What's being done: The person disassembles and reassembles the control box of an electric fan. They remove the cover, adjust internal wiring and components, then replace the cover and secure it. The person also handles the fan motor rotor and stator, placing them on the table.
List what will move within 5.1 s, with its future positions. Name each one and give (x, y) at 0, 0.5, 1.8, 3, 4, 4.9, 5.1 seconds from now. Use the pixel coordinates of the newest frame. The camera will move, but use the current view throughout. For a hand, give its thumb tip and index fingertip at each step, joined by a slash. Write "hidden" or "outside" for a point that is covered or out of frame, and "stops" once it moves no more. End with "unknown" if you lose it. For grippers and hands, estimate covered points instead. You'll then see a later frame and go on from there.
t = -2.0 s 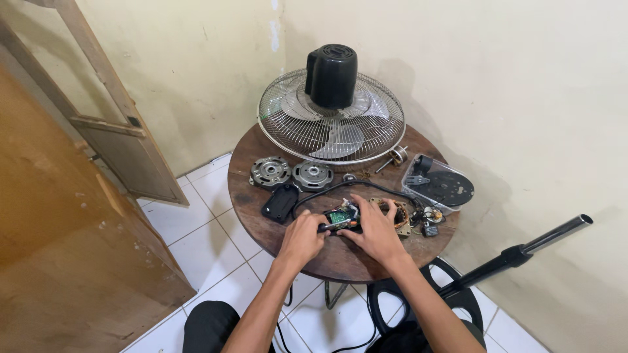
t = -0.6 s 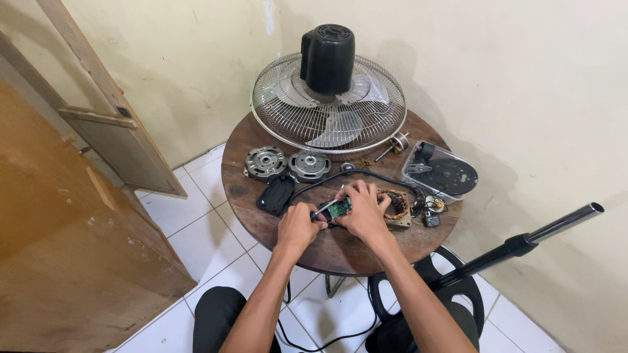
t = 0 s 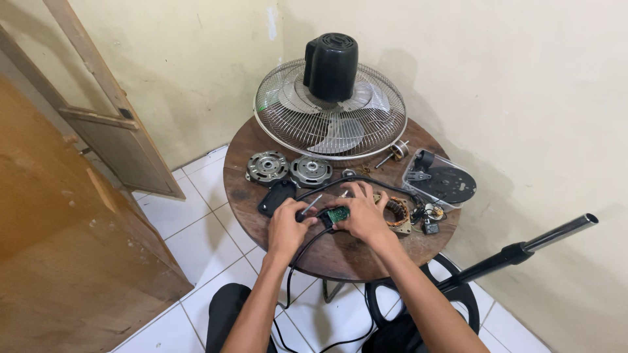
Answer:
small black-handled screwdriver: (306, 209) (316, 213) (322, 227) (313, 211) (315, 216) (334, 218) (336, 215)
black control box base with cord: (336, 216) (337, 216) (335, 214) (336, 214) (343, 216) (350, 221) (348, 221)
left hand: (317, 221)/(312, 209) (314, 219)/(319, 210) (309, 230)/(321, 211) (331, 226)/(316, 211) (329, 236)/(314, 212) (343, 225)/(337, 219) (352, 234)/(336, 220)
right hand: (337, 232)/(330, 207) (338, 230)/(332, 214) (342, 228)/(330, 209) (337, 224)/(331, 210) (339, 235)/(356, 194) (347, 235)/(351, 194) (347, 233)/(347, 198)

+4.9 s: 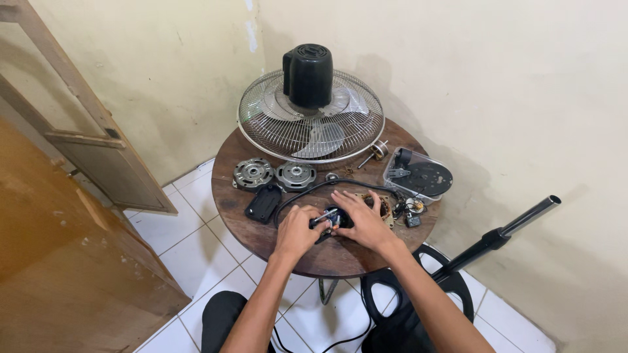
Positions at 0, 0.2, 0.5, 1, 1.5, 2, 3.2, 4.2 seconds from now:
small black-handled screwdriver: (319, 219) (321, 216) (314, 213) (316, 216) (320, 219) (301, 208) (295, 229) (297, 214)
black control box cover: (263, 204) (263, 204) (263, 204) (263, 204) (263, 204) (259, 204) (312, 206) (318, 217)
black control box base with cord: (335, 221) (333, 221) (331, 223) (329, 225) (326, 225) (324, 224) (320, 228) (320, 229)
green circuit board with wires: (329, 222) (323, 223) (327, 224) (325, 226) (325, 226) (318, 226) (317, 229) (320, 231)
left hand: (328, 225)/(322, 220) (337, 233)/(321, 221) (329, 221)/(321, 212) (325, 222)/(320, 216) (325, 224)/(321, 213) (309, 211)/(300, 195) (309, 227)/(302, 208) (310, 226)/(312, 212)
right hand: (333, 234)/(334, 195) (334, 232)/(331, 199) (330, 236)/(335, 215) (332, 226)/(332, 208) (336, 227)/(329, 212) (330, 229)/(327, 209) (328, 232)/(326, 211) (329, 231)/(329, 221)

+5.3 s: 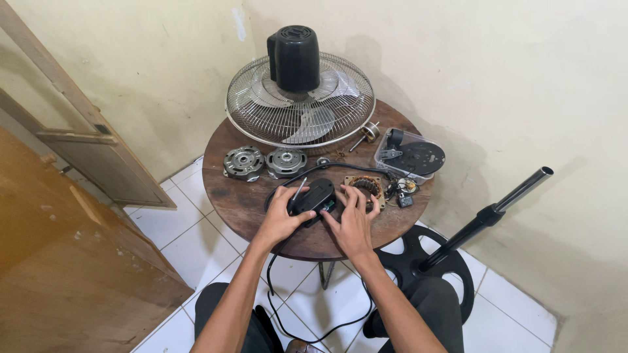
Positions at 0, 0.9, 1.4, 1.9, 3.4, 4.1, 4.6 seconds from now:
right hand: (322, 214)/(338, 191) (327, 218)/(335, 187) (326, 220)/(333, 190) (325, 218)/(334, 190) (308, 239)/(333, 187) (306, 232)/(331, 189) (311, 226)/(331, 188)

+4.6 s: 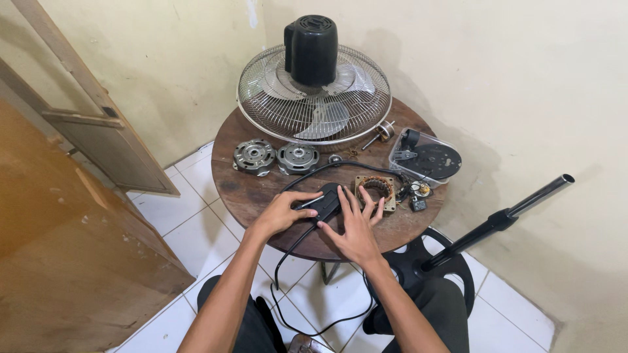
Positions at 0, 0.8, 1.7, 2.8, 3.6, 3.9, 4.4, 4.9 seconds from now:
small black-handled screwdriver: (306, 204) (307, 207) (308, 205) hidden (321, 172) (325, 191) (318, 188) (321, 186)
black control box cover: (325, 202) (326, 205) (324, 202) (341, 218) (333, 208) (326, 204) stops
black control box base with cord: (327, 210) (328, 212) (325, 210) (341, 223) (333, 213) (327, 211) stops
left hand: (316, 215)/(321, 192) (318, 220)/(323, 197) (318, 216)/(321, 193) (330, 211)/(330, 198) (335, 177)/(330, 166) (330, 193)/(334, 175) (316, 190)/(322, 172) (319, 195)/(323, 176)
right hand: (319, 226)/(341, 188) (319, 235)/(340, 192) (324, 219)/(331, 195) stops

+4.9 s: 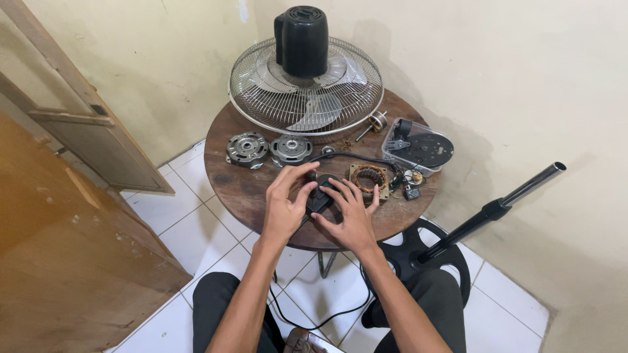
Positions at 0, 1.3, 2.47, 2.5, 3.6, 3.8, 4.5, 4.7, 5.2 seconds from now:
left hand: (313, 185)/(316, 166) (324, 183)/(333, 168) (320, 184)/(322, 166) (322, 185)/(321, 167) (324, 171)/(331, 157) (328, 176)/(326, 164) (318, 176)/(321, 168) (316, 178)/(319, 166) (321, 179)/(326, 162)
right hand: (313, 219)/(323, 190) (311, 219)/(322, 190) (313, 217)/(324, 193) (313, 216)/(324, 193) (314, 211)/(325, 188) (316, 210)/(326, 185) (316, 208)/(326, 182) (327, 191)/(330, 170) (323, 185)/(324, 176)

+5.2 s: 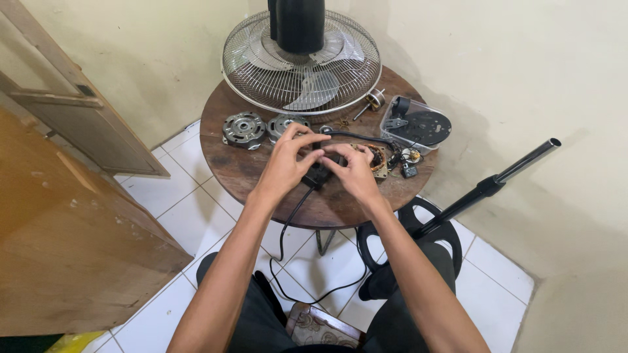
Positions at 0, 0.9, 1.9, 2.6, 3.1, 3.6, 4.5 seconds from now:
small black-handled screwdriver: (317, 147) (322, 146) (322, 153) (325, 162) (315, 159) stops
left hand: (321, 155)/(326, 137) (327, 152)/(333, 135) (320, 159)/(325, 142) (323, 163)/(330, 149) (323, 162)/(318, 146) (313, 158)/(315, 138) (312, 156)/(317, 145)
right hand: (322, 162)/(322, 153) (316, 195)/(327, 156) (338, 177)/(329, 153) (317, 196)/(325, 158) (313, 193)/(328, 155) (309, 191)/(326, 151) (325, 163)/(327, 149)

